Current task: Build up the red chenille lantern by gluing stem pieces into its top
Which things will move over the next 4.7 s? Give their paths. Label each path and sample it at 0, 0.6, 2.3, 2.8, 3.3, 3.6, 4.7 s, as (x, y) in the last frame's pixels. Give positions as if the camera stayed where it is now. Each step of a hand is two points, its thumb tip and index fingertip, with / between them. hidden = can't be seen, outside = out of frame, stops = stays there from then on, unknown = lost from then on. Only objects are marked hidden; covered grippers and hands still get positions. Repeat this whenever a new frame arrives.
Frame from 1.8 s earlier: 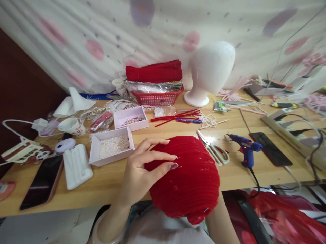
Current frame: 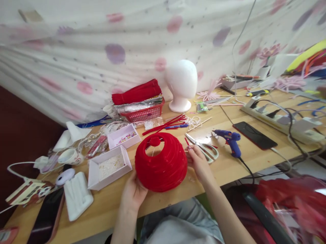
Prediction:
red chenille lantern: (161, 162) (159, 168) hidden (163, 169) (161, 167) stops
long red chenille stem: hidden hidden hidden hidden (162, 110) (165, 103) (167, 105)
short red chenille piece: (187, 142) (220, 144) (169, 129) (169, 133) stops
left hand: (137, 168)/(140, 157) (136, 170)/(135, 163) unknown
right hand: (185, 145)/(182, 150) (225, 152)/(220, 145) (166, 129)/(165, 128) (165, 126)/(165, 122) (162, 114)/(162, 108) (157, 110)/(156, 104) (183, 105)/(184, 105)

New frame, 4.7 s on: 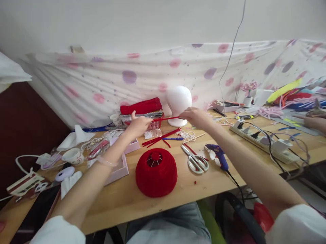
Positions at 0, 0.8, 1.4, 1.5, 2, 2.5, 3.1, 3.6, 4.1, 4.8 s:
long red chenille stem: (166, 118) (159, 134) (161, 130) (165, 135) (160, 152) (163, 138) (170, 142) (155, 178) (137, 191) (142, 184)
blue hot glue gun: (218, 153) (218, 153) (218, 153) (218, 153) (218, 153) (218, 153) (218, 153) (218, 153) (217, 151) (206, 156)
left hand: (154, 127)/(152, 122) (156, 135)/(159, 137) (139, 149)/(140, 145) (148, 156)/(149, 148) (151, 164)/(153, 154) (148, 160)/(151, 153) (143, 147)/(144, 142) (124, 164)/(123, 177) (134, 171)/(136, 181) (137, 163)/(142, 168)
right hand: (179, 119)/(179, 119) (159, 134)/(158, 135) (168, 136)/(164, 135) (163, 139)/(164, 144) (160, 153)/(160, 156) (162, 144)/(167, 150) (172, 145)/(175, 153) (183, 176)/(185, 182) (215, 158)/(223, 159) (198, 156)/(197, 154)

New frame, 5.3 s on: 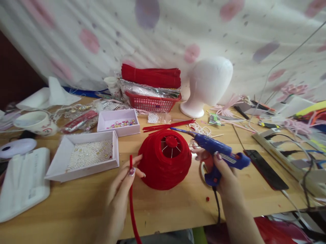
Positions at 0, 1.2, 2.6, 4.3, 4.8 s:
long red chenille stem: (132, 210) (131, 191) (132, 189) hidden (251, 216)
blue hot glue gun: (218, 153) (207, 162) (222, 167) (255, 157) (250, 163)
left hand: (134, 169)/(140, 180) (134, 184)/(142, 187) (135, 185)/(143, 190) unknown
right hand: (212, 152)/(202, 158) (190, 172)/(197, 169) (204, 173)/(221, 180) (245, 150)/(240, 160) (260, 199)/(274, 171)

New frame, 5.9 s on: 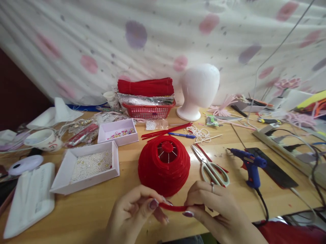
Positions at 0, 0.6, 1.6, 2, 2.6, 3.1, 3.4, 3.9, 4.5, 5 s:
long red chenille stem: (179, 208) (191, 226) (196, 170) (191, 171) (189, 174) (186, 170) (218, 167) (224, 173) (213, 143) (209, 137)
left hand: (158, 195)/(161, 202) (175, 213)/(184, 225) (170, 177)/(152, 144) (170, 178)/(154, 145) (161, 172)/(159, 153) (160, 172)/(159, 153) (157, 173)/(162, 164) (159, 173)/(163, 161) (159, 173)/(164, 161) (159, 172)/(155, 157)
right hand: (187, 207)/(187, 213) (200, 224)/(188, 227) (181, 160)/(176, 163) (178, 162)/(173, 164) (173, 166)/(171, 168) (171, 169)/(171, 160) (176, 168)/(169, 167) (177, 169)/(172, 166) (193, 156)/(177, 160) (191, 156)/(176, 162)

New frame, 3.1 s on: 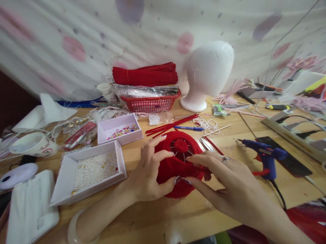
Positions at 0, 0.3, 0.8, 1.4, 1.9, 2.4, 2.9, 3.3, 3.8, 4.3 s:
long red chenille stem: (210, 175) (254, 172) (263, 179) (243, 142) (237, 134) (234, 134) (224, 129) (226, 131) (226, 130) (220, 125)
left hand: (174, 175)/(174, 155) (171, 176)/(177, 166) (173, 176)/(177, 163) (173, 175)/(178, 163) (173, 175)/(168, 159) (173, 174)/(170, 157) (173, 172)/(171, 156) (174, 173)/(169, 158) (173, 172)/(173, 155) (178, 179)/(174, 156)
right hand: (191, 174)/(188, 163) (196, 172)/(187, 171) (197, 173)/(190, 169) (214, 157)/(195, 162) (212, 157)/(194, 164) (211, 157)/(192, 164) (204, 150)/(190, 163) (203, 154)/(191, 164) (215, 153)/(193, 165) (214, 150)/(192, 165)

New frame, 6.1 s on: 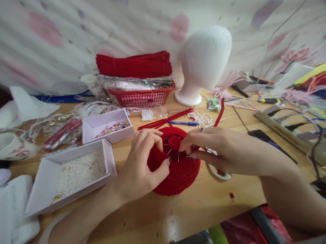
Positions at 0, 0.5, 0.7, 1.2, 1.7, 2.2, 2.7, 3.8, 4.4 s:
long red chenille stem: (218, 121) (214, 122) (211, 122) (205, 123) (206, 123) (215, 125) (221, 126) (220, 123) (227, 127)
left hand: (162, 157)/(161, 154) (163, 159)/(165, 156) (164, 159)/(167, 155) (169, 160)/(169, 154) (169, 159)/(170, 153) (163, 149)/(165, 147) (165, 150)/(163, 139) (165, 149)/(161, 137) (175, 171)/(153, 132)
right hand: (191, 150)/(182, 154) (191, 151)/(180, 152) (190, 150)/(180, 153) (189, 148)/(180, 153) (189, 149)/(181, 153) (191, 154)/(183, 153) (191, 153)/(181, 155) (190, 152)/(183, 159) (191, 154)/(184, 162)

